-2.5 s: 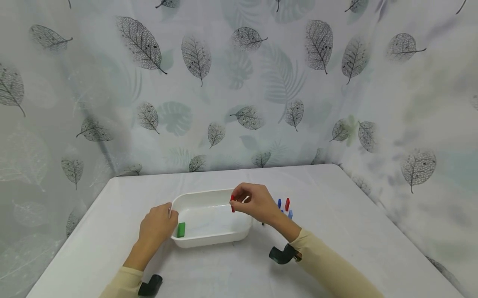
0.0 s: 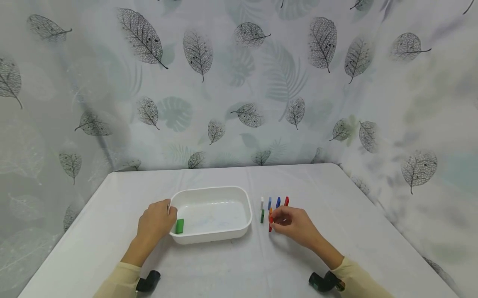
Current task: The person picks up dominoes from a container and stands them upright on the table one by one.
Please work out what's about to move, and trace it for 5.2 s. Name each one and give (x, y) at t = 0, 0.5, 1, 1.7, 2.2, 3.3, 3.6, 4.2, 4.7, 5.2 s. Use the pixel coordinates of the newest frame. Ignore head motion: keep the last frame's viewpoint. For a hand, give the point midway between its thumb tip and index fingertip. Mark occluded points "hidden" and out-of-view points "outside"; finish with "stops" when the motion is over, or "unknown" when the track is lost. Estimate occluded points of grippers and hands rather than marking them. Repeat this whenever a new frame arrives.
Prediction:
right hand: (273, 223) (273, 227) (273, 226) (254, 208) (216, 202) (181, 215) (178, 219) (182, 228) (186, 228) (184, 220)

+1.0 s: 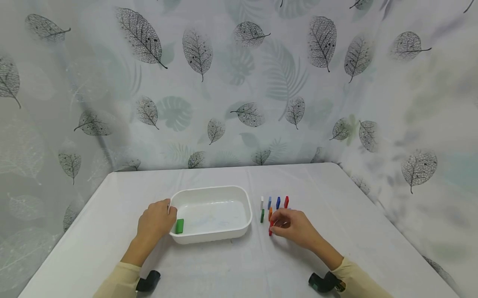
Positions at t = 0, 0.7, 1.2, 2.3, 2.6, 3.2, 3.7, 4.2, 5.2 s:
green domino: (179, 226) (179, 226) (179, 226) (179, 226) (178, 228) (180, 221) (182, 219) (185, 218) (200, 210)
right hand: (273, 226) (254, 208) (216, 202) (181, 215) (178, 219) (182, 228) (186, 227) (184, 220) (199, 208)

